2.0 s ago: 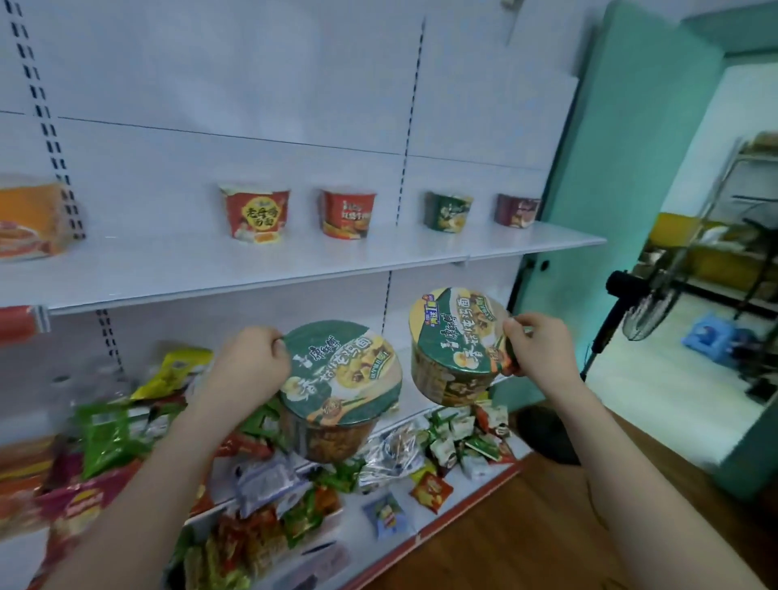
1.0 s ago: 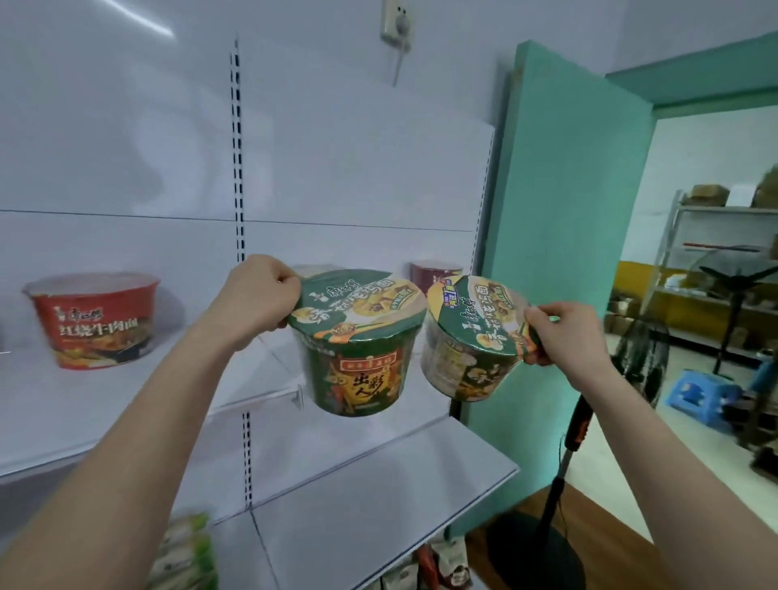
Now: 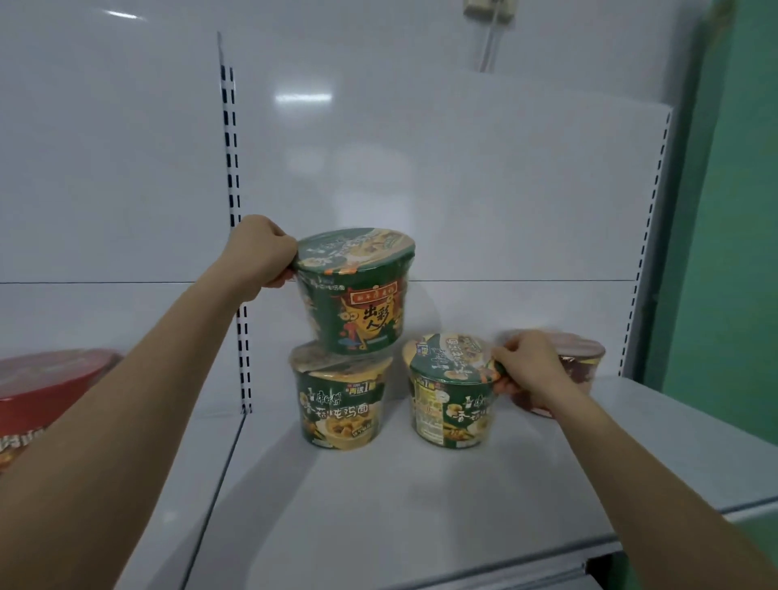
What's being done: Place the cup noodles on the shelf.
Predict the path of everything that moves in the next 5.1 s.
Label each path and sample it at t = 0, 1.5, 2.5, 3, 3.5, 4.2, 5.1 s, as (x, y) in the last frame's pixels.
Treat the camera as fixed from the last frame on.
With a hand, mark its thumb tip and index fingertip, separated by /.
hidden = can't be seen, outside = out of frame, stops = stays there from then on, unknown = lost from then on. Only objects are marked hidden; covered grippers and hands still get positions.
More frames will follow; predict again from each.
green noodle cup with yellow-edged lid: (452, 389) (437, 379) (446, 385) (446, 385) hidden hidden hidden
green noodle cup with cartoon label: (355, 290) (417, 301) (446, 316) (446, 316) hidden hidden hidden
left hand: (281, 254)/(292, 265) (324, 275)/(334, 283) (310, 257)/(311, 284) (291, 404)/(276, 396) unknown
right hand: (498, 352)/(496, 367) (465, 342)/(464, 353) (473, 327)/(476, 353) (351, 287)/(340, 297) unknown

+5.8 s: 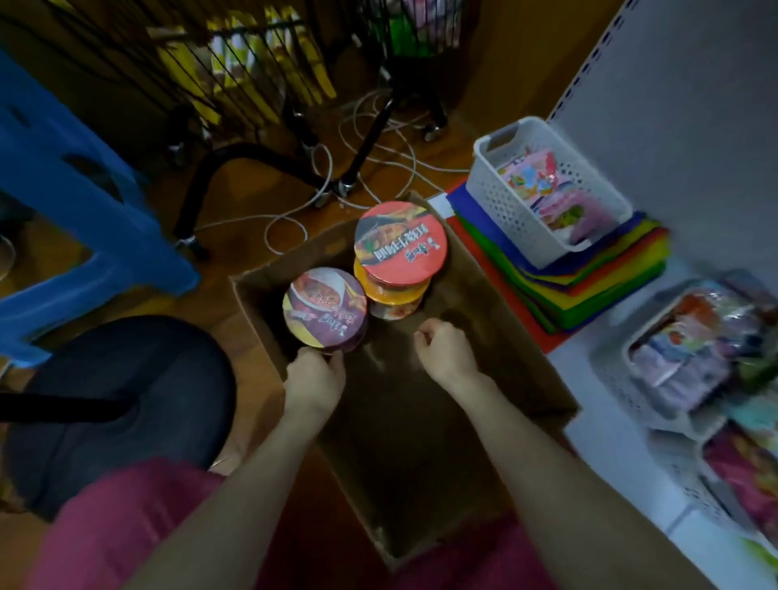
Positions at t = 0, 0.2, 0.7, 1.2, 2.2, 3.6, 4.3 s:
purple noodle cup: (325, 308) (326, 301) (324, 298) (320, 292) outside hidden hidden
purple noodle cup: hidden hidden (339, 337) (337, 335) (721, 308) hidden hidden
left hand: (334, 347)/(313, 358) (320, 320)/(289, 328) (306, 307)/(286, 303) (294, 297)/(276, 287) unknown
right hand: (418, 329)/(416, 332) (394, 336)/(393, 338) (365, 336)/(366, 335) (356, 335)/(353, 332) outside unknown

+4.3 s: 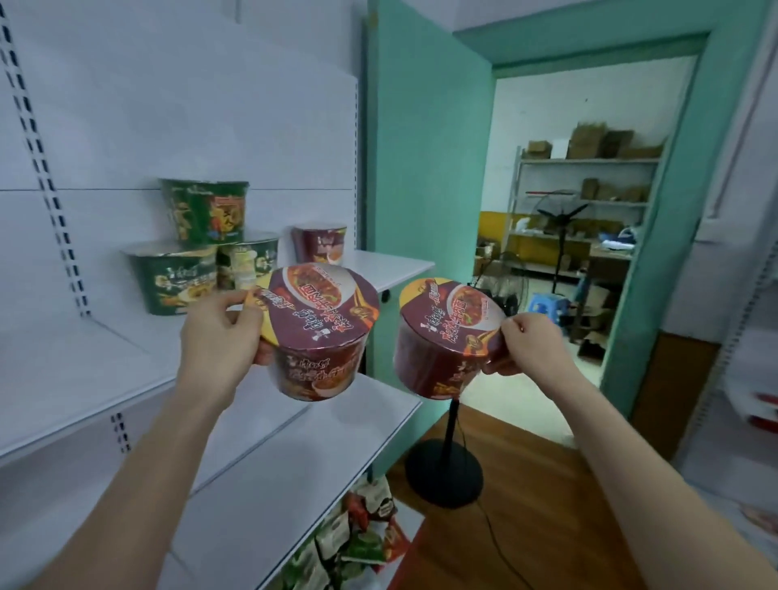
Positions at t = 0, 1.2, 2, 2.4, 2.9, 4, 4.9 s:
purple noodle cup: (316, 328) (363, 183) (356, 188) (361, 195) (360, 200) (364, 198) (397, 197)
purple noodle cup: (447, 337) (394, 230) (371, 229) (376, 228) (377, 228) (383, 225) (420, 222)
left hand: (249, 302)/(255, 286) (324, 176)/(337, 175) (319, 176)/(327, 176) (324, 178)/(331, 179) (323, 182)/(331, 184) (319, 175)/(333, 182) (345, 262)/(326, 268)
right hand: (511, 325)/(495, 348) (413, 220)/(410, 229) (373, 218)/(372, 226) (373, 217)/(375, 224) (372, 217)/(373, 224) (377, 217)/(376, 230) (316, 221)/(304, 225)

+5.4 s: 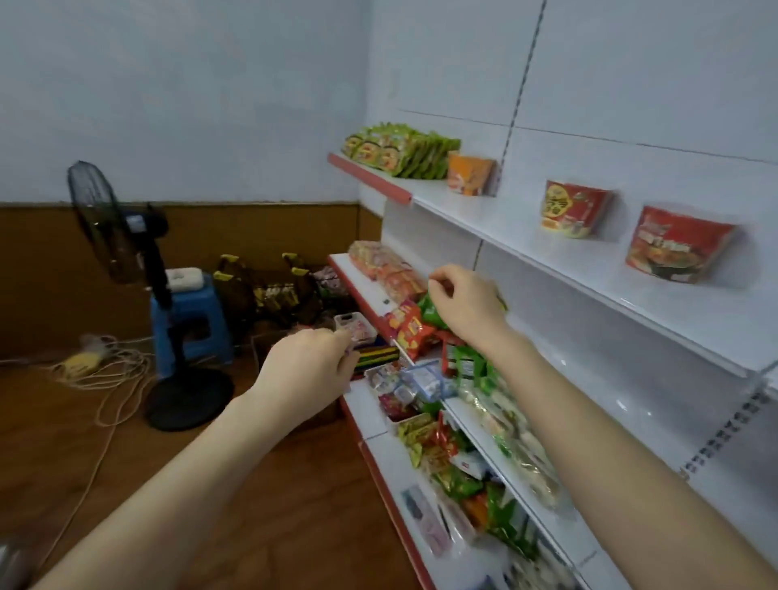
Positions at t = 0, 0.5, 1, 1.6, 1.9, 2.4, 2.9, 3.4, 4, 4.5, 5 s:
red noodle cup: hidden (293, 340) (293, 340) (293, 340) (293, 340) (293, 340) (294, 340) (293, 339) (297, 338) (292, 311) (282, 253)
orange noodle cup: hidden (292, 358) (292, 358) (292, 358) (292, 358) (292, 358) (291, 358) (289, 358) (289, 356) (275, 333) (245, 268)
left hand: (362, 338)/(356, 336) (256, 275)/(253, 280) (215, 251)/(211, 257) (255, 280)/(253, 285) (262, 309)/(260, 314) (278, 351)/(274, 357) (283, 354)/(281, 360) (280, 355)/(279, 359) (285, 352)/(280, 357) (267, 331)/(264, 338) (237, 267)/(234, 274)
right hand: (433, 276)/(430, 276) (307, 246)/(305, 249) (266, 241)/(267, 244) (296, 270)/(298, 274) (297, 301)/(300, 305) (303, 334)/(308, 339) (300, 336)/(305, 342) (303, 335)/(304, 342) (306, 334)/(307, 341) (303, 310)/(301, 315) (295, 249)/(294, 257)

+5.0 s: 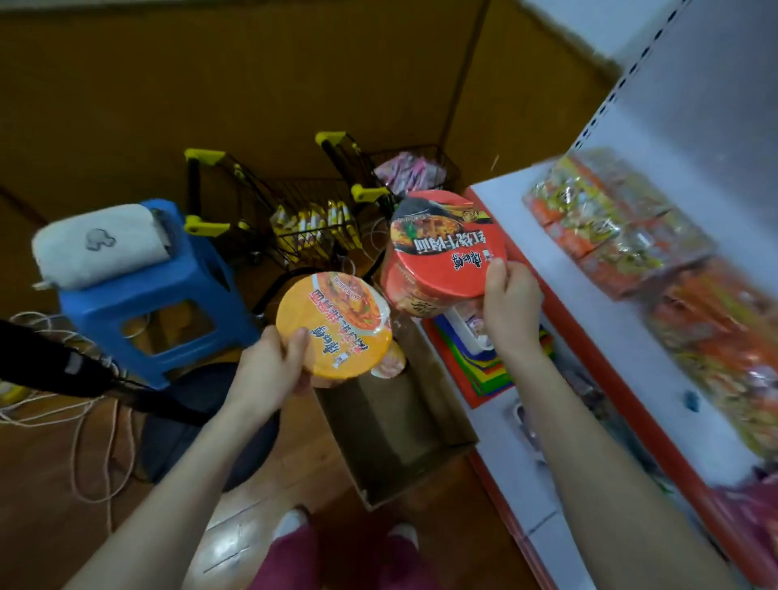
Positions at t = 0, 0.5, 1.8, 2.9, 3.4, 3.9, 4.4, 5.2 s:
red noodle cup: (442, 251) outside hidden hidden hidden hidden hidden hidden
orange noodle cup: (334, 327) (353, 353) hidden hidden hidden hidden hidden hidden
left hand: (307, 325)/(297, 344) (278, 283)/(263, 315) unknown
right hand: (503, 252)/(487, 269) outside unknown

